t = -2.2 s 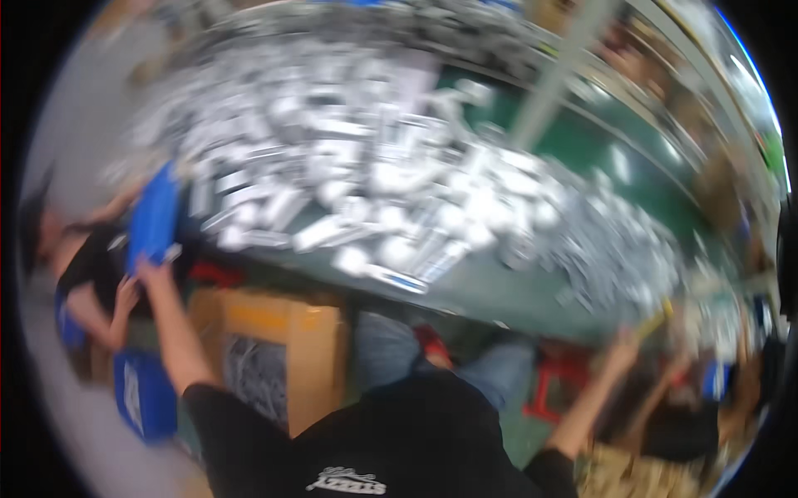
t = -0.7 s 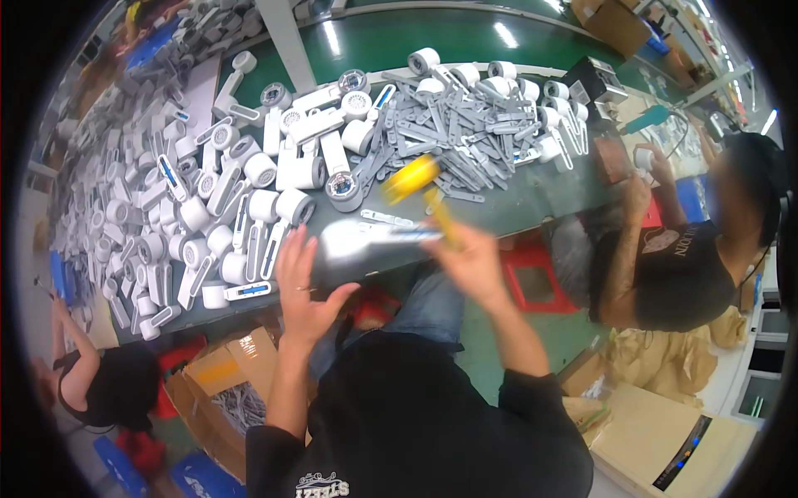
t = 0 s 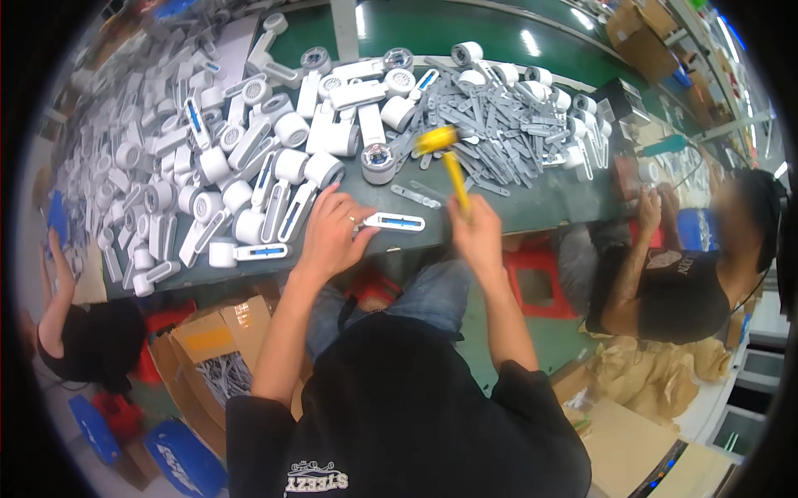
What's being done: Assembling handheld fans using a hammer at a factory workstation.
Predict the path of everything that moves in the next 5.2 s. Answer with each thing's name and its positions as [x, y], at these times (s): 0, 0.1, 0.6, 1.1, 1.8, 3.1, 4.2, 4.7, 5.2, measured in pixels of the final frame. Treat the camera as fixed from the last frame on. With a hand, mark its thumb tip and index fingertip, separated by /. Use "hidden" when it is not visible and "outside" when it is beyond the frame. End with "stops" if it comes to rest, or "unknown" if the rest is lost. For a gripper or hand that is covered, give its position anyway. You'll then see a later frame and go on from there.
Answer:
yellow mallet: [451, 168] [467, 164] [389, 204] [434, 171] [452, 215] [463, 218] [437, 227] [401, 244] [412, 229]
gray plastic cover strip: [415, 195] [418, 197] [390, 222] [397, 219] [395, 206] [380, 260] [373, 219] [365, 228] [355, 228]
left hand: [371, 229]/[372, 211] [372, 227]/[372, 209] [379, 228]/[374, 214] [380, 228]/[379, 214] [380, 216]/[391, 207] [375, 254]/[388, 249] [363, 238]/[365, 223] [364, 241]/[343, 203] [356, 242]/[343, 218]
right hand: [452, 203]/[455, 199] [447, 210]/[445, 209] [417, 227]/[413, 218] [413, 217]/[409, 216] [460, 276]/[468, 239] [460, 288]/[463, 258] [438, 309]/[448, 268] [423, 309]/[424, 270] [429, 296]/[431, 264]

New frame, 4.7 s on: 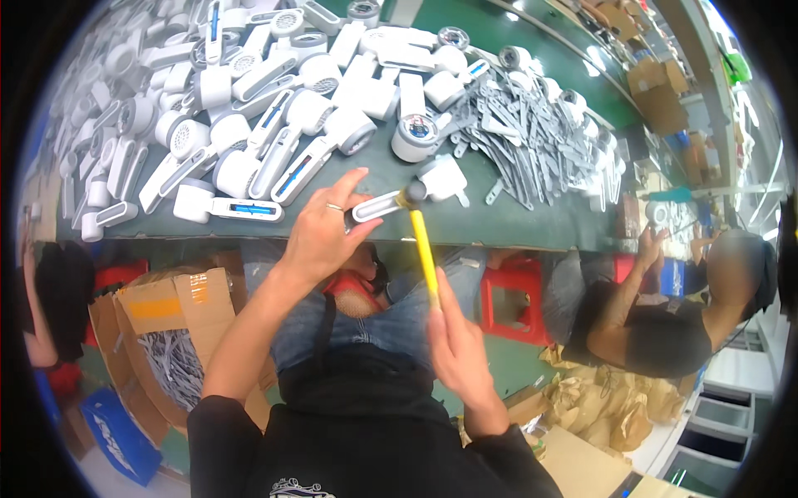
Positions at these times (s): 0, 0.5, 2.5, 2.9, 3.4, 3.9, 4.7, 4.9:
yellow mallet: [420, 234] [433, 219] [643, 189] [594, 180] [457, 188] [428, 200] [445, 150] [467, 149]
white handheld fan: [407, 195] [388, 195] hidden hidden hidden hidden hidden hidden
white handheld fan: hidden hidden [613, 184] [501, 181] [409, 213] [402, 213] [410, 215] [410, 215]
left hand: [373, 222]/[362, 169] [366, 222]/[358, 188] [284, 251]/[284, 225] [381, 238]/[397, 205] [413, 226]/[420, 210] [413, 228]/[423, 217] stops
right hand: [434, 315]/[442, 270] [441, 301]/[446, 264] [617, 205]/[620, 207] [543, 224]/[548, 208] [438, 242]/[443, 220] [436, 246]/[438, 221] [460, 202]/[465, 194] [479, 204]/[480, 197]

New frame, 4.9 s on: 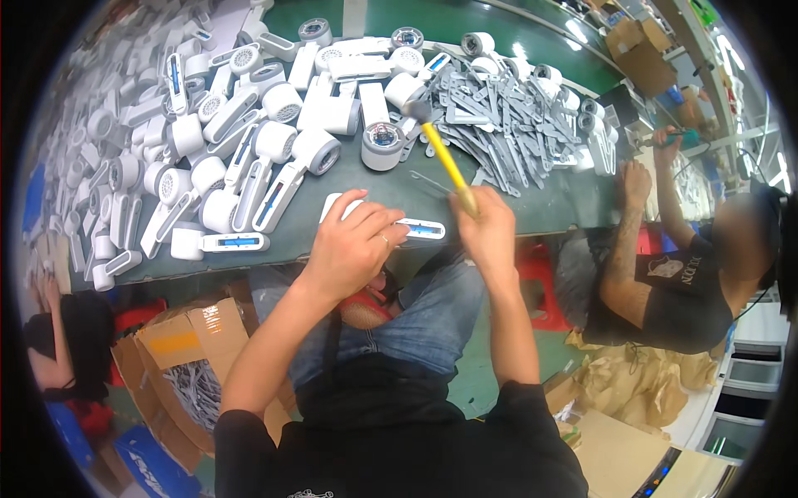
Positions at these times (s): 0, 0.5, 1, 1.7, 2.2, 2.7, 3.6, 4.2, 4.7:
yellow mallet: [439, 147] [431, 175] [399, 181] [460, 152] [465, 218] [474, 239] [497, 237] [448, 237] [452, 238]
white handheld fan: [389, 224] [378, 223] [382, 227] [395, 213] [385, 210] [386, 210] [421, 213] stops
gray plastic cover strip: [431, 183] [398, 226] [405, 228] [412, 217] [408, 211] [410, 211] [399, 212] stops
left hand: [396, 239]/[403, 230] [378, 242]/[381, 197] [386, 235]/[389, 223] [402, 230]/[424, 219] [390, 223]/[407, 213] [393, 223]/[405, 213] [383, 240]/[401, 226] [384, 227]/[395, 212] [384, 226]/[394, 211]
right hand: [460, 200]/[461, 194] [435, 231]/[429, 222] [436, 227]/[435, 218] [438, 210]/[432, 213] [481, 283]/[482, 245] [476, 316]/[488, 272] [493, 320]/[499, 282] [460, 315]/[475, 275] [462, 318]/[480, 276]

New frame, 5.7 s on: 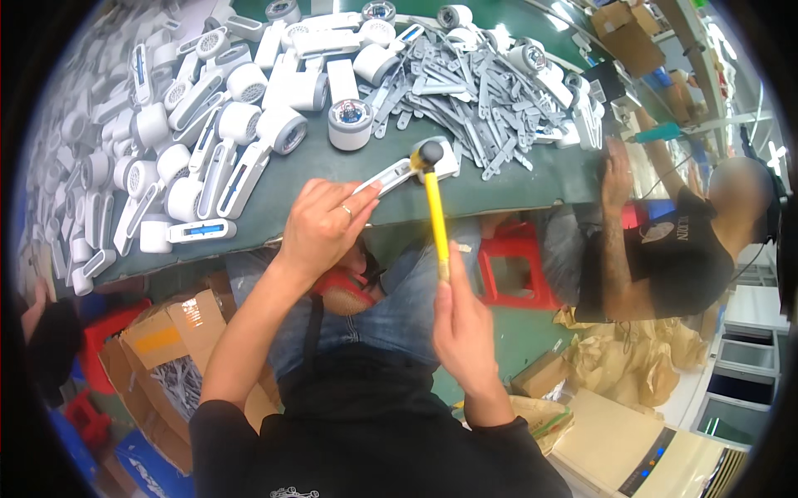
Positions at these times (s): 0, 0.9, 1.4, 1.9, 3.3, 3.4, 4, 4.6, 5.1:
yellow mallet: [435, 202] [394, 221] [607, 133] [553, 69] [379, 128] [401, 128] [422, 132] [375, 142] [519, 139]
white handheld fan: [405, 171] [404, 174] [348, 187] [73, 345] hidden hidden hidden hidden hidden
white handheld fan: hidden hidden hidden hidden [333, 197] [356, 200] [363, 203] [357, 184] [350, 186]
gray plastic cover strip: [387, 179] [379, 185] [320, 209] hidden hidden hidden hidden hidden hidden
left hand: [368, 205]/[378, 187] [371, 202]/[342, 152] [296, 242]/[295, 221] [89, 373]/[82, 374] [270, 254]/[253, 212] [327, 231]/[326, 181] [341, 225]/[359, 207] [339, 215]/[344, 164] [447, 196]/[451, 176]
right hand: [440, 290]/[458, 243] [429, 299]/[437, 252] [580, 158]/[587, 160] [552, 105]/[557, 93] [400, 197]/[399, 196] [399, 199]/[399, 195] [414, 206]/[416, 192] [402, 199]/[406, 175] [484, 186]/[496, 190]

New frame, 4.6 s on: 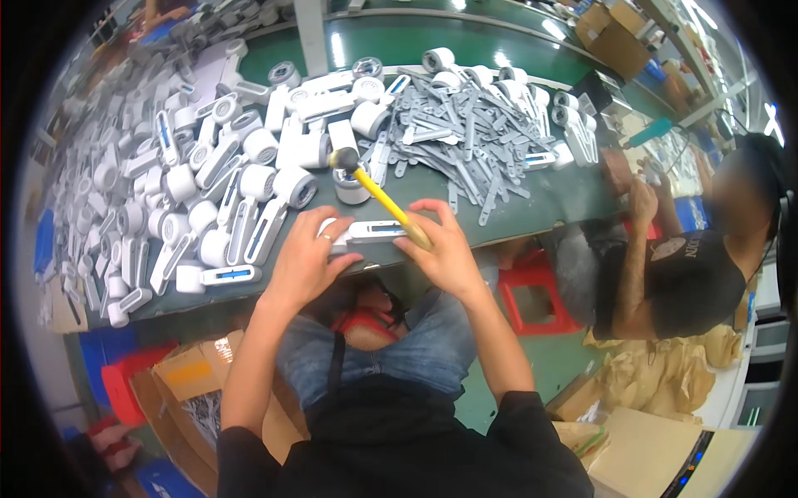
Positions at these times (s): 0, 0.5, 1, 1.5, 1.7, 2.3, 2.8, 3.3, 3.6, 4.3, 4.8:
yellow mallet: [377, 193] [511, 172] [532, 196] [501, 191] [511, 220] [422, 158] [400, 166] [456, 163] [428, 164] [459, 203] [462, 242]
white handheld fan: [362, 232] [356, 234] [356, 234] [356, 234] [356, 234] [354, 232] [367, 231] [415, 226] [391, 226] [369, 232] [371, 230]
gray plastic cover strip: [489, 203] [493, 206] [466, 242] [448, 260] [453, 277] [387, 228] [392, 231] [440, 223] [426, 224] [396, 227] [396, 226]
left hand: [351, 260]/[351, 215] [444, 235]/[446, 217] [439, 259]/[439, 246] [432, 286]/[434, 270] [422, 289]/[426, 275] [369, 243]/[359, 201] [372, 242]/[368, 231] [402, 238]/[409, 235] [391, 232]/[396, 233] [376, 242]/[388, 230] unknown
right hand: [405, 242]/[407, 220] [483, 221]/[497, 223] [479, 249]/[473, 228] [451, 257]/[448, 248] [463, 274]/[457, 262] [413, 227]/[410, 223] [410, 228]/[410, 224] [441, 215]/[437, 216] [426, 206]/[421, 208] [465, 274]/[467, 241] [467, 316]/[470, 276]

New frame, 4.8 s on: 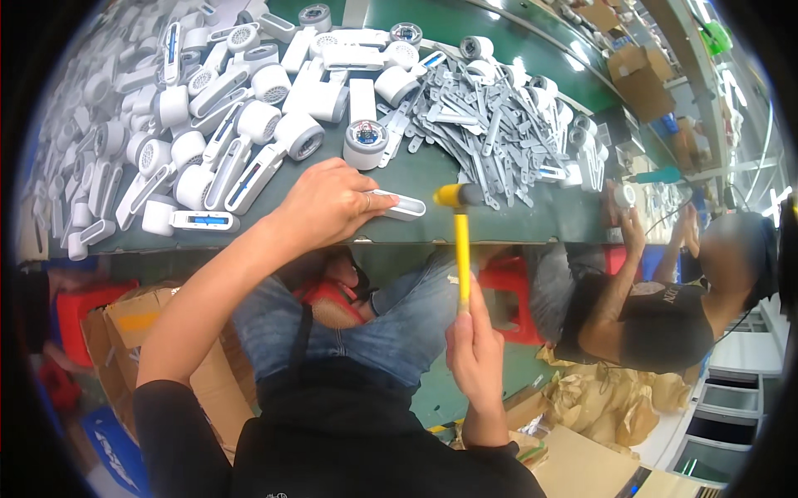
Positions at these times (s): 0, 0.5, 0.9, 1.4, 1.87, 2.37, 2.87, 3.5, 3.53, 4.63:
yellow mallet: [461, 234] [465, 232] [461, 232] [477, 242] [422, 220] [439, 232] [390, 233] [432, 125] [435, 120] [603, 171]
white handheld fan: [376, 200] [377, 199] [376, 205] [402, 192] [397, 192] [393, 195] [402, 191] hidden hidden hidden
gray plastic cover strip: [396, 202] [397, 201] [400, 213] [380, 202] [380, 200] [373, 203] [372, 201] hidden hidden hidden
right hand: [451, 311]/[462, 271] [453, 314]/[467, 272] [466, 304]/[472, 270] [468, 322]/[477, 283] [424, 298]/[438, 258] [434, 325]/[447, 278] [418, 317]/[424, 271] [437, 180]/[440, 158] [438, 179]/[441, 158] [565, 207]/[570, 197]

